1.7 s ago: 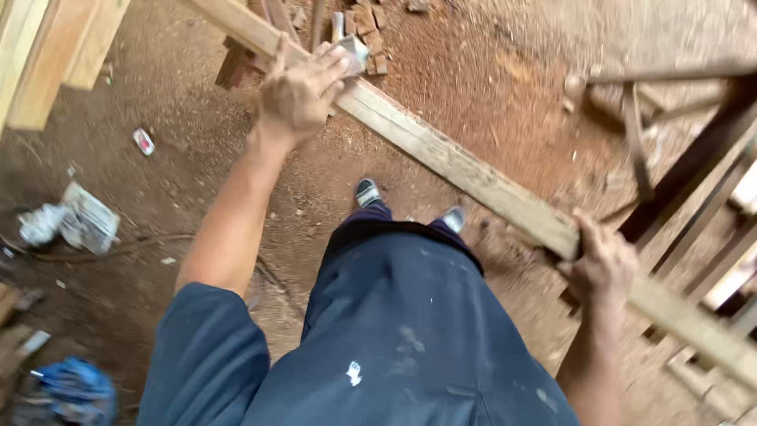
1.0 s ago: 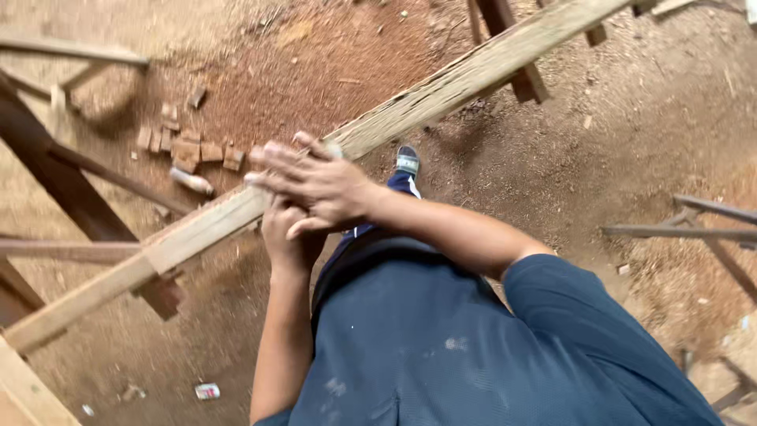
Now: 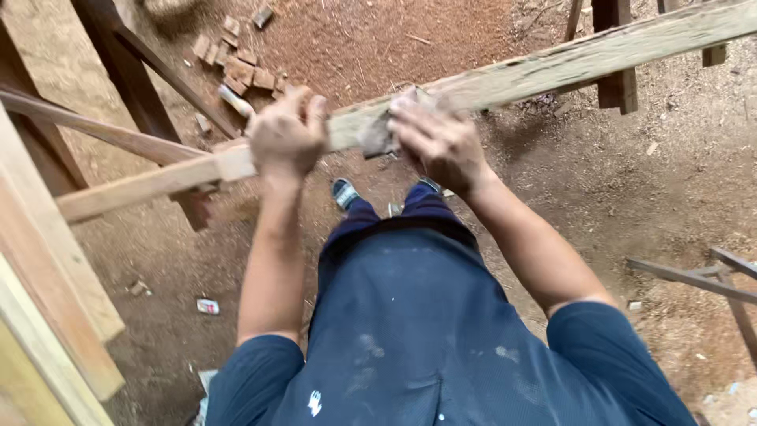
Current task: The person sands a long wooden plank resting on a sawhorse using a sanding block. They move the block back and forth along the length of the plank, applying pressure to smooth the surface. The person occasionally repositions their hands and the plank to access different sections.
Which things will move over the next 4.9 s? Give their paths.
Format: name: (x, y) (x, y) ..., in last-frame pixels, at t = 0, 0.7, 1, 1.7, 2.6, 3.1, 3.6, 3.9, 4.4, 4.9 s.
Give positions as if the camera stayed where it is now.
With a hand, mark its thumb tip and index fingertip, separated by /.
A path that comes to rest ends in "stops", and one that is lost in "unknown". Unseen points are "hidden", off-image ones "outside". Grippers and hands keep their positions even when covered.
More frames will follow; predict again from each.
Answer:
folded sandpaper piece: (388, 125) (462, 98) (351, 117) (345, 114) (384, 116) (490, 87) (687, 19) (583, 47) (641, 27) (631, 38)
long pale wooden plank: (497, 85) (399, 96) (418, 95) (425, 92) (452, 84) (465, 91) (522, 67) (517, 63) (531, 65) (537, 86)
left hand: (315, 98)/(309, 92) (300, 110)/(293, 86) (320, 141)/(302, 95) (339, 139)/(304, 111) (328, 135)/(319, 93) (353, 157)/(301, 124) (466, 128)/(484, 52) (457, 118)/(474, 41) (463, 111)/(467, 61) (466, 133)/(495, 85)
right hand: (389, 141)/(387, 118) (392, 104)/(380, 112) (355, 109)/(348, 115) (376, 97)/(363, 106) (438, 91)/(424, 101) (515, 64)/(498, 75) (629, 16)/(607, 29) (566, 51)/(550, 63) (640, 21)/(622, 33) (608, 40)/(600, 42)

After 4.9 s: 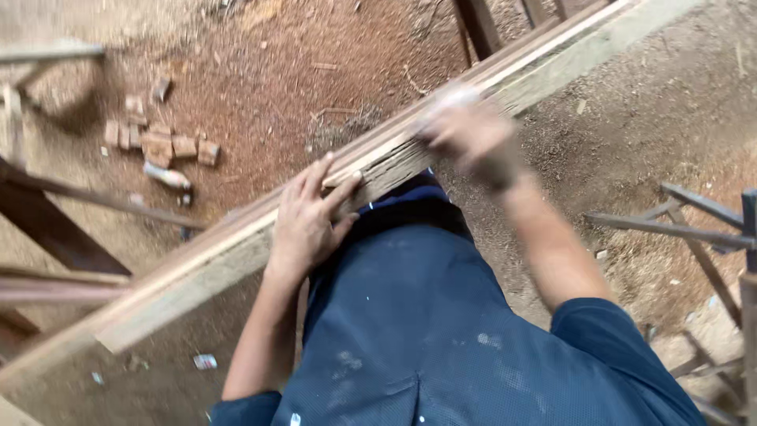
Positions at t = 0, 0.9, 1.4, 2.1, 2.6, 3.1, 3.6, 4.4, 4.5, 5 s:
folded sandpaper piece: (447, 109) (462, 83) (494, 67) (472, 92) (484, 81) (382, 140) (438, 107) (381, 148) (341, 179) (421, 117)
long pale wooden plank: (396, 160) (369, 183) (391, 165) (384, 173) (383, 170) (372, 174) (371, 179) (352, 191) (350, 195) (337, 210)
left hand: (354, 220)/(358, 175) (328, 187)/(299, 181) (321, 175)/(298, 181) (320, 176)/(299, 185) (315, 182)/(295, 187) (309, 185)/(293, 192) (307, 195)/(287, 196) (303, 205)/(285, 201) stops
right hand: (429, 117)/(425, 119) (462, 72)/(458, 37) (512, 63)/(510, 52) (481, 89)/(488, 83) (504, 85)/(504, 76) (404, 137)/(397, 133) (452, 112)/(439, 110) (388, 155)/(378, 154) (355, 176)/(351, 168) (430, 127)/(426, 122)

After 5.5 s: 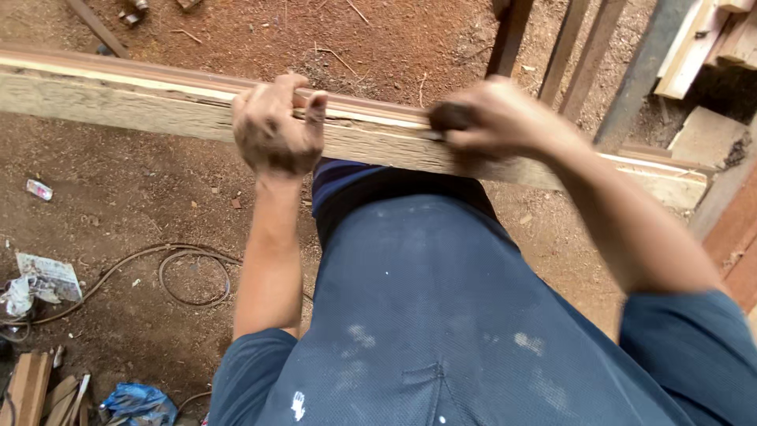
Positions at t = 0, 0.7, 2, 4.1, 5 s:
folded sandpaper piece: (451, 117) (365, 100) (333, 123) (212, 146) (249, 131)
long pale wooden plank: (349, 135) (302, 124) (253, 136) (263, 172) (287, 161)
left hand: (319, 101)/(302, 86) (197, 64)/(182, 44) (90, 86)/outside (23, 131)/outside (30, 143)/(14, 122)
right hand: (453, 134)/(442, 129) (369, 118)/(356, 97) (336, 127)/(332, 124) (222, 151)/(202, 139) (250, 139)/(235, 126)

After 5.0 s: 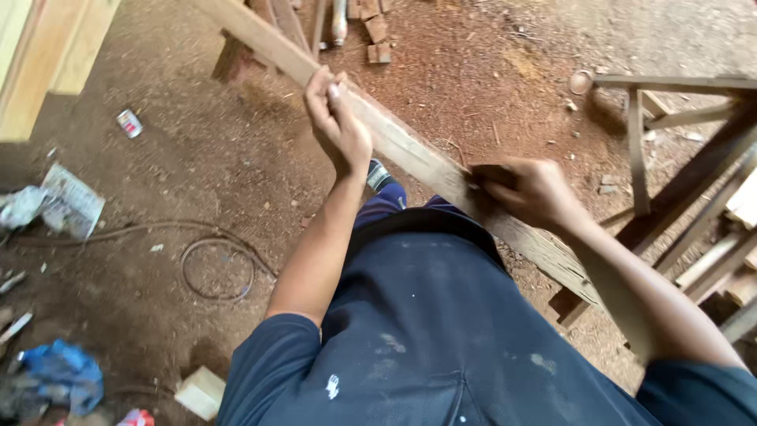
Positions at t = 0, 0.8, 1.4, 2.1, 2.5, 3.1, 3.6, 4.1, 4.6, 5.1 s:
folded sandpaper piece: (488, 179) (377, 80) (362, 70) (594, 253) (524, 229) (507, 187) (491, 196) (552, 219) (563, 202) (589, 231)
long pale wooden plank: (509, 219) (489, 209) (486, 205) (551, 248) (583, 261) (546, 229) (544, 225) (545, 212) (560, 203) (532, 208)
left hand: (327, 91)/(326, 70) (333, 90)/(321, 66) (337, 90)/(329, 66) (457, 208)/(476, 174) (455, 209)/(499, 182) (464, 175)/(470, 141) (467, 190)/(500, 155) (471, 191)/(493, 144) (489, 191)/(548, 139) (493, 207)/(535, 177)
right hand: (485, 185)/(477, 168) (379, 91)/(374, 75) (355, 82)/(350, 72) (585, 245)/(593, 232) (523, 235)/(542, 215) (519, 191)/(517, 170) (566, 234)/(563, 221) (568, 216)/(566, 204) (558, 206)/(558, 196) (595, 222)/(581, 226)

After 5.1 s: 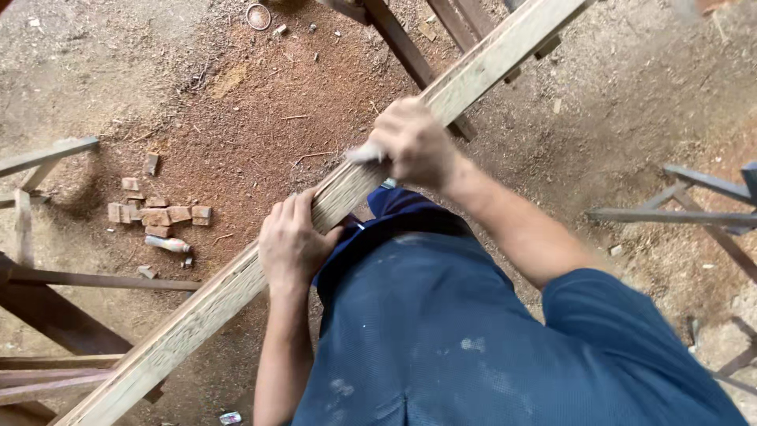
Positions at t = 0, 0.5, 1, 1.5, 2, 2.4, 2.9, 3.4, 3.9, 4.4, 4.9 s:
folded sandpaper piece: (369, 151) (382, 133) (396, 116) (442, 67) (429, 72) (472, 31) outside (507, 25) (442, 89) (585, 30) (472, 83)
long pale wooden plank: (349, 187) (353, 180) (357, 175) (368, 169) (361, 167) (358, 166) (336, 183) (354, 158) (329, 181) (322, 210) (295, 224)
left hand: (343, 227)/(312, 191) (342, 227)/(307, 192) (341, 227)/(305, 196) (332, 230)/(303, 197) (327, 230)/(294, 198) (326, 235)/(292, 199) (423, 148)/(387, 98) (415, 146)/(388, 102) (415, 141)/(386, 89) (429, 145)/(390, 115) (380, 197)/(328, 139)
right hand: (356, 150)/(364, 156) (375, 127)/(384, 131) (387, 102)/(389, 112) (429, 81)/(430, 76) (400, 106)/(399, 108) (453, 21)/(446, 35) outside outside/(531, 10) (472, 57)/(471, 69) (589, 29)/(577, 15) (464, 76)/(455, 74)

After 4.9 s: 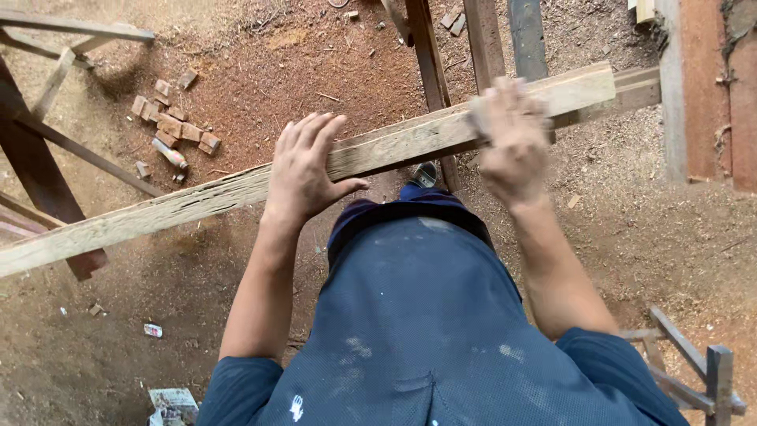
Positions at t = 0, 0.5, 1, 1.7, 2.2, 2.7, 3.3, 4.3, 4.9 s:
folded sandpaper piece: (485, 116) (419, 108) (371, 104) (340, 109) (438, 79) (528, 76) (556, 43) (547, 69) (535, 133)
long pale wooden plank: (278, 180) (227, 184) (209, 184) (211, 176) (242, 164) (241, 169) (290, 153) (323, 157) (310, 173)
left hand: (365, 187)/(337, 116) (323, 166)/(292, 142) (321, 160)/(286, 138) (306, 165)/(271, 129) (310, 168)/(268, 136) (316, 173)/(275, 134) (438, 166)/(422, 71) (505, 97)/(491, 78) (487, 100)/(482, 89)
right hand: (478, 106)/(474, 103) (412, 103)/(401, 92) (375, 107)/(351, 94) (347, 105)/(325, 88) (432, 81)/(423, 67) (536, 64)/(543, 31) (568, 50)/(570, 15) (547, 82)/(551, 43) (530, 137)/(525, 110)

